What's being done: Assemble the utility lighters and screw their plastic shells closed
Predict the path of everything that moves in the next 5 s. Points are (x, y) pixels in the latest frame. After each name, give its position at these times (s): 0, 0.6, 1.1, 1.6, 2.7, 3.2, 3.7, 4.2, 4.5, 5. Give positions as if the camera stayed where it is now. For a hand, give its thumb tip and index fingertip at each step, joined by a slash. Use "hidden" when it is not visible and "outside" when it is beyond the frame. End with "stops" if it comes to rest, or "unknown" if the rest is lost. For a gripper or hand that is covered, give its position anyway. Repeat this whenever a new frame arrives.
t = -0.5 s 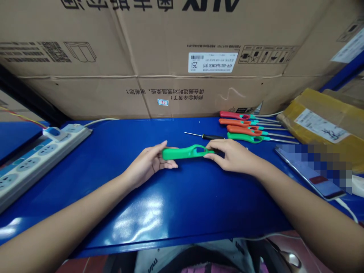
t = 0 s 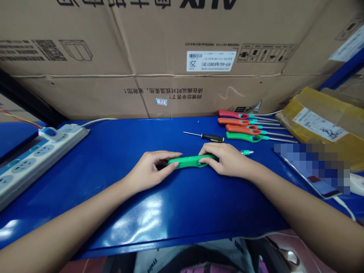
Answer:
green utility lighter: (199, 161) (197, 156) (198, 158) (199, 160) (197, 159) (197, 159) (197, 159) (200, 158) (212, 166) (215, 174)
black and yellow screwdriver: (206, 136) (206, 136) (206, 136) (213, 133) (203, 139) (204, 141) (199, 149) (211, 141) (222, 144) (208, 156)
left hand: (181, 166)/(184, 156) (175, 158)/(181, 150) (175, 162)/(182, 154) (176, 166)/(181, 157) (172, 152)/(174, 152) (172, 155)/(177, 156) (172, 161)/(176, 160) (180, 170)/(180, 150) (193, 179)/(193, 165) (196, 186)/(198, 172)
right hand: (200, 160)/(201, 161) (203, 154)/(202, 155) (212, 142)/(209, 138) (214, 137)/(213, 138) (213, 132)/(210, 131) (212, 134)/(211, 134) (207, 151)/(203, 136) (217, 137)/(215, 135) (231, 127)/(228, 132) (211, 138)/(213, 143)

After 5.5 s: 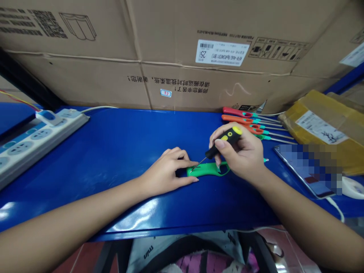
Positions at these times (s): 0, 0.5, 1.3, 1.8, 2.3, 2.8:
black and yellow screwdriver: (212, 152) (196, 155) (199, 152) (199, 152) (200, 155) (204, 153)
right hand: (214, 141)/(216, 142) (196, 154)/(177, 132) (200, 144)/(194, 127) (199, 145)/(189, 121) (204, 146)/(187, 127) (201, 147)/(193, 123)

